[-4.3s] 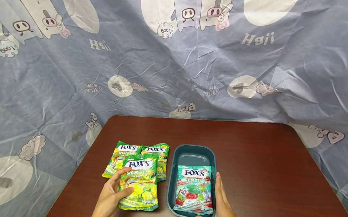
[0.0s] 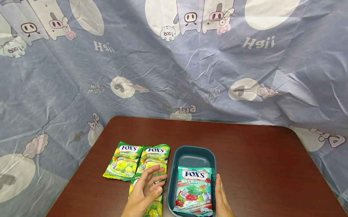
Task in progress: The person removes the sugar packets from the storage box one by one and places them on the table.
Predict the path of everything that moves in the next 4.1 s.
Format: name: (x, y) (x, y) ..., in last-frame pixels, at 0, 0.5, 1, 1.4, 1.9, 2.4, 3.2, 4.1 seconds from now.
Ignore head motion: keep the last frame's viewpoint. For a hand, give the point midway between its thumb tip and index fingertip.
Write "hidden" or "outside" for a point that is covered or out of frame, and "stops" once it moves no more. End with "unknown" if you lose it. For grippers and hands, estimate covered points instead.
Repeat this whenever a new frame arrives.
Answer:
left hand: (164, 176) (174, 178) (185, 179) (189, 179) (189, 181) (189, 181) (190, 180) (192, 181)

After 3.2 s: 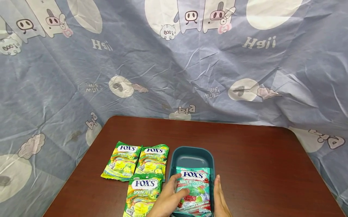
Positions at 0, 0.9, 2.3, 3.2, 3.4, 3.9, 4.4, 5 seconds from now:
teal Fox's Mint Blossom candy bag: (193, 191) (193, 191) (194, 192) (194, 187) (192, 185) (182, 181) (171, 178) (158, 175)
left hand: (189, 181) (191, 182) (199, 186) (194, 186) (192, 183) (181, 177) (170, 176) (157, 173)

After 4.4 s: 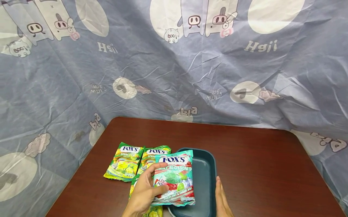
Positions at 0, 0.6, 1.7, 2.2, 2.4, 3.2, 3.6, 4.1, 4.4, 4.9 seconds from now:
teal Fox's Mint Blossom candy bag: (173, 178) (161, 175) (122, 183) (113, 188) (111, 191) (108, 198) (109, 199) (112, 200) stops
left hand: (173, 176) (159, 173) (119, 180) (111, 185) (108, 187) (105, 193) (106, 195) (111, 196) (112, 196) (111, 193)

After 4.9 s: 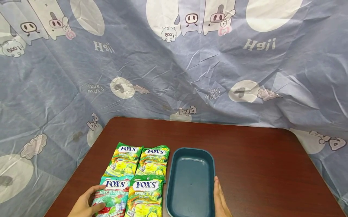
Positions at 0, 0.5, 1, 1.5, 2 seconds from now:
left hand: (109, 194) (107, 187) (105, 178) (116, 172) (133, 171)

